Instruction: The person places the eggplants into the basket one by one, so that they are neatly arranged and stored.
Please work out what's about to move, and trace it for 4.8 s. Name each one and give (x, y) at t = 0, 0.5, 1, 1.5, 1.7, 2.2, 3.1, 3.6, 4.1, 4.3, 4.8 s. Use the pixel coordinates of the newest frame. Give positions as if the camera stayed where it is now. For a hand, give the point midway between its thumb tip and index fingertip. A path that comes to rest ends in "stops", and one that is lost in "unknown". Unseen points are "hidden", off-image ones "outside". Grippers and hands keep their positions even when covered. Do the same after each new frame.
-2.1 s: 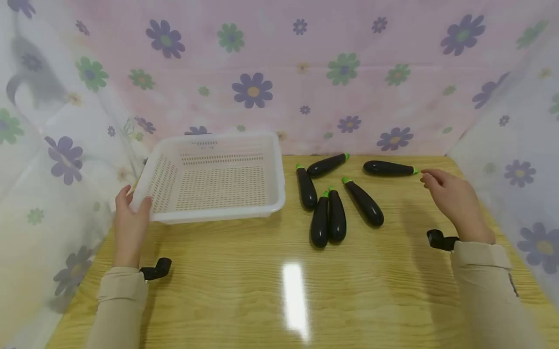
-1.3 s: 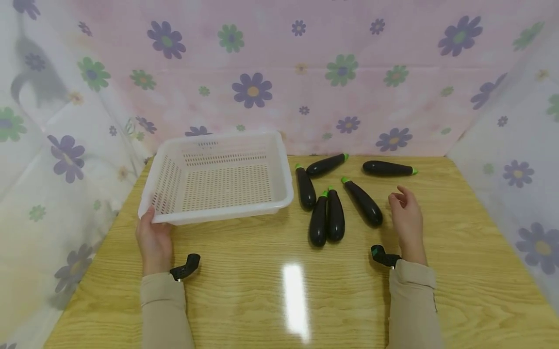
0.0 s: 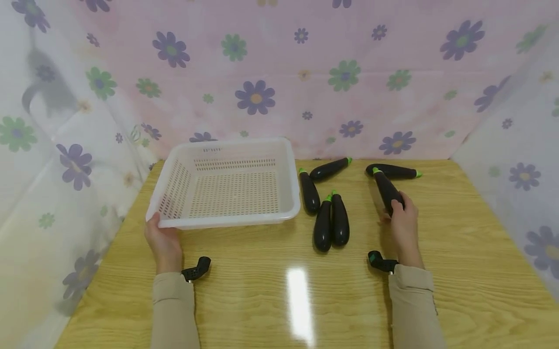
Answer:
dark purple eggplant: (389, 193) (384, 183) (376, 183) (364, 178) (363, 178) (352, 174) (321, 168) (310, 169) (302, 168) (291, 173) (288, 179)
right hand: (405, 196) (399, 186) (390, 182) (380, 180) (379, 180) (366, 177) (336, 176) (327, 175) (320, 173) (310, 176) (297, 181)

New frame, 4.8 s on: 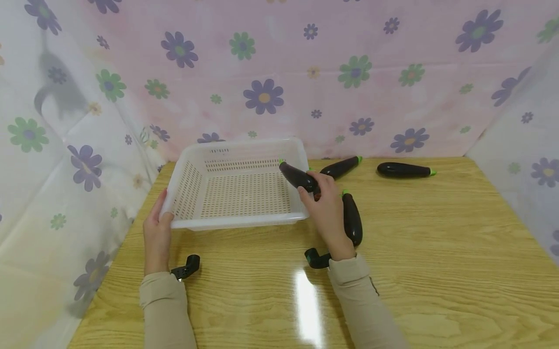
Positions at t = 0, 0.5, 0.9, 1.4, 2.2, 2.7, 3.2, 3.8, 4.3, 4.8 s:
dark purple eggplant: (299, 178) (294, 188) (282, 192) (284, 187) (286, 189) stops
right hand: (308, 180) (295, 187) (286, 193) (281, 193) (289, 199) (283, 183) (312, 176) (341, 183) (336, 191) (347, 190)

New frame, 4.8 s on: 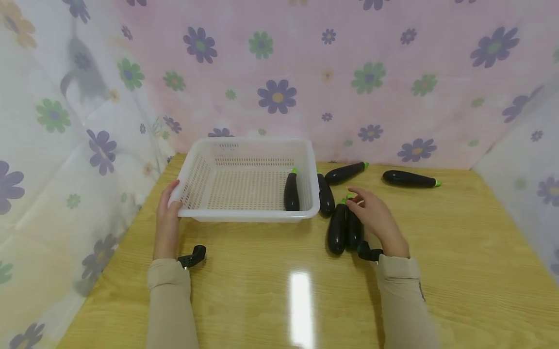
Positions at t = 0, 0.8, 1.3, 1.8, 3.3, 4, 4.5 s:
dark purple eggplant: (354, 227) (354, 227) (351, 224) (350, 228) (359, 215) (369, 212) (370, 209)
right hand: (353, 194) (359, 206) (357, 211) (360, 211) (369, 202) (377, 200) (377, 197)

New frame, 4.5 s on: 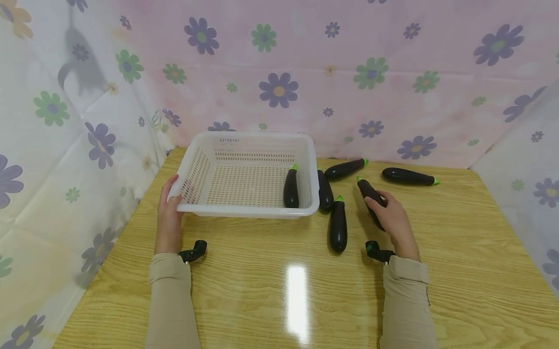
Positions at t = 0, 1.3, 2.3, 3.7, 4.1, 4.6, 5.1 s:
dark purple eggplant: (373, 204) (369, 198) (364, 189) (355, 183) (353, 180) (353, 176) (352, 171)
right hand: (377, 193) (379, 192) (372, 183) (359, 180) (354, 183) (354, 179) (354, 175)

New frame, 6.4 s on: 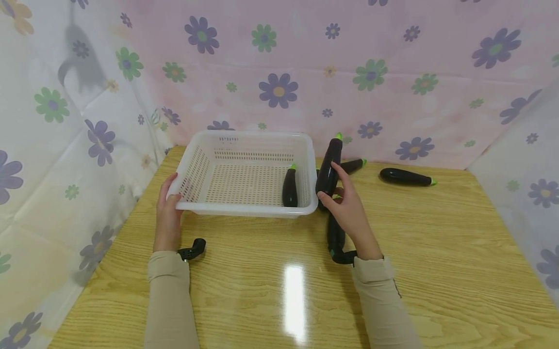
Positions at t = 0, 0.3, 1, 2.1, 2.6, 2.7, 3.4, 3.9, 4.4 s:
dark purple eggplant: (328, 169) (323, 169) (305, 173) (277, 171) (273, 174) (271, 176) (270, 185) stops
right hand: (331, 178) (325, 179) (304, 183) (276, 181) (270, 183) (269, 185) (269, 189) stops

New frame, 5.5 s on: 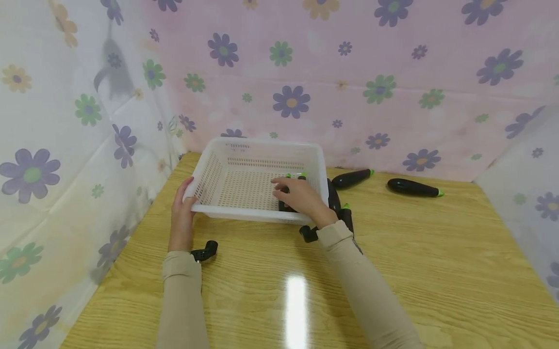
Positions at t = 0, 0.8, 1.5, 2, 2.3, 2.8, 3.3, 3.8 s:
right hand: (277, 188) (292, 193) (314, 194) (330, 193) (334, 193) (343, 193) (353, 197) (353, 208)

